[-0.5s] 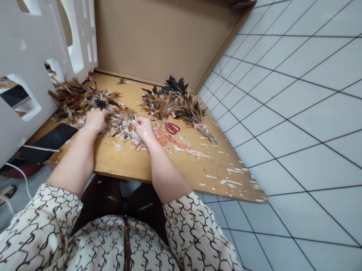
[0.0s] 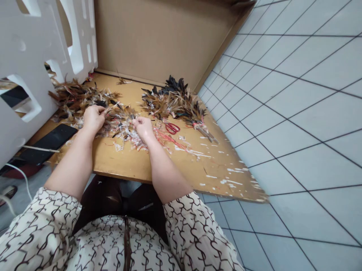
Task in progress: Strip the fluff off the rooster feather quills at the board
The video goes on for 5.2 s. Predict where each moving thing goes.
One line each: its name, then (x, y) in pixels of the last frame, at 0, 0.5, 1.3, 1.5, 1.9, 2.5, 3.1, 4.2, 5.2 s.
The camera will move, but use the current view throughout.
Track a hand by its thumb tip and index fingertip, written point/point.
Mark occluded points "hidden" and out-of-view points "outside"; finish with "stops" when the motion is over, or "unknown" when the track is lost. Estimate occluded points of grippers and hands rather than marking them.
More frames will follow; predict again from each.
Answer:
small bunch of brown rooster feathers: (129, 114) (133, 110) (130, 121) (132, 120) (139, 116) (133, 115) (133, 113) (135, 113) (131, 114)
single brown rooster feather: (107, 109) (110, 107) (119, 109) (120, 109) (119, 108) (124, 115) (124, 114) hidden hidden
left hand: (106, 112)/(107, 112) (114, 110)/(113, 110) (126, 111)/(125, 110) (127, 112)/(125, 111) (125, 113)/(125, 113) (132, 121)/(128, 121) (132, 120)/(128, 119) (133, 125)/(131, 120) (132, 127)/(131, 125)
right hand: (131, 120)/(133, 126) (133, 116)/(134, 123) (129, 122)/(127, 120) (129, 124)/(130, 121) (135, 120)/(140, 119) (133, 117)/(134, 121) (133, 117)/(135, 121) (134, 115)/(136, 120) (130, 116)/(132, 122)

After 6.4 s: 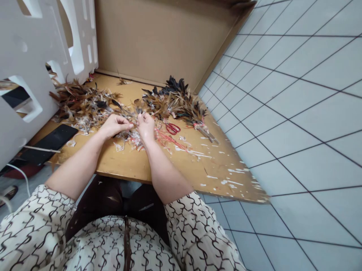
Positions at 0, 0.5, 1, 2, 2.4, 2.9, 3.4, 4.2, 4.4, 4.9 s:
small bunch of brown rooster feathers: (138, 108) (130, 109) (127, 111) (127, 112) (123, 116) (120, 110) (120, 109) (127, 105) (133, 101) (135, 104)
left hand: (137, 127)/(131, 129) (135, 120)/(129, 120) (133, 119)/(127, 118) (134, 123)/(130, 121) (133, 124)/(127, 123) (129, 115)/(122, 118) (131, 116)/(125, 120) (138, 114)/(130, 117) (143, 112)/(134, 114) (142, 116)/(138, 119)
right hand: (137, 112)/(137, 119) (130, 116)/(132, 122) (130, 117)/(131, 124) (127, 115)/(131, 123) (123, 120)/(129, 125) (127, 115)/(127, 123) (125, 115)/(127, 125) (127, 115)/(131, 123) (132, 111)/(136, 121) (133, 111)/(138, 121)

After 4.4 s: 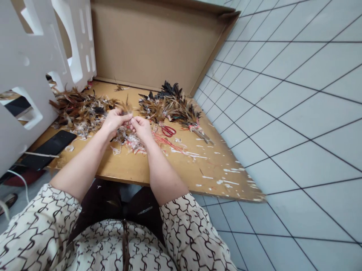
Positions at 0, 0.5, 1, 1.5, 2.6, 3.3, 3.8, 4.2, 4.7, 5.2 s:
small bunch of brown rooster feathers: (127, 106) (129, 109) (121, 106) (121, 108) (132, 114) (114, 107) (116, 107) (120, 109) (128, 114) (131, 115)
left hand: (137, 116)/(129, 119) (136, 120)/(132, 123) (127, 117)/(124, 118) (126, 117)/(121, 119) (127, 124)/(129, 126) (116, 115)/(117, 118) (119, 116)/(118, 119) (122, 117)/(121, 121) (128, 122)/(128, 125) (132, 124)/(127, 127)
right hand: (127, 116)/(130, 125) (128, 115)/(133, 125) (136, 113)/(136, 120) (130, 131)/(132, 132) (129, 124)/(129, 127) (130, 128)/(126, 129) (130, 129)/(128, 131) (130, 122)/(134, 123) (132, 120)/(134, 121) (131, 121)/(133, 120)

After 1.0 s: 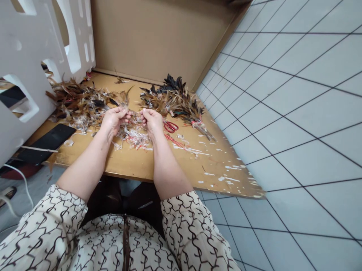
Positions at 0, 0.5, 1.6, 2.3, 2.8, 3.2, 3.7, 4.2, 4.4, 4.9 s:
small bunch of brown rooster feathers: (124, 99) (123, 101) (135, 108) (116, 100) (118, 100) (123, 102) (131, 108) (134, 109) (134, 112) (132, 108)
left hand: (130, 111)/(127, 112) (128, 111)/(123, 113) (130, 119)/(131, 121) (118, 109)/(119, 112) (121, 109)/(120, 113) (124, 111)/(124, 115) (130, 117)/(131, 119) (135, 118)/(130, 122) (133, 118)/(129, 123) (134, 118)/(131, 119)
right hand: (139, 107)/(139, 114) (132, 126)/(134, 127) (131, 119)/(131, 122) (132, 123)/(128, 123) (132, 124)/(130, 126) (132, 116)/(137, 118) (134, 114)/(137, 115) (134, 115)/(136, 114) (138, 111)/(140, 112) (129, 118)/(132, 115)

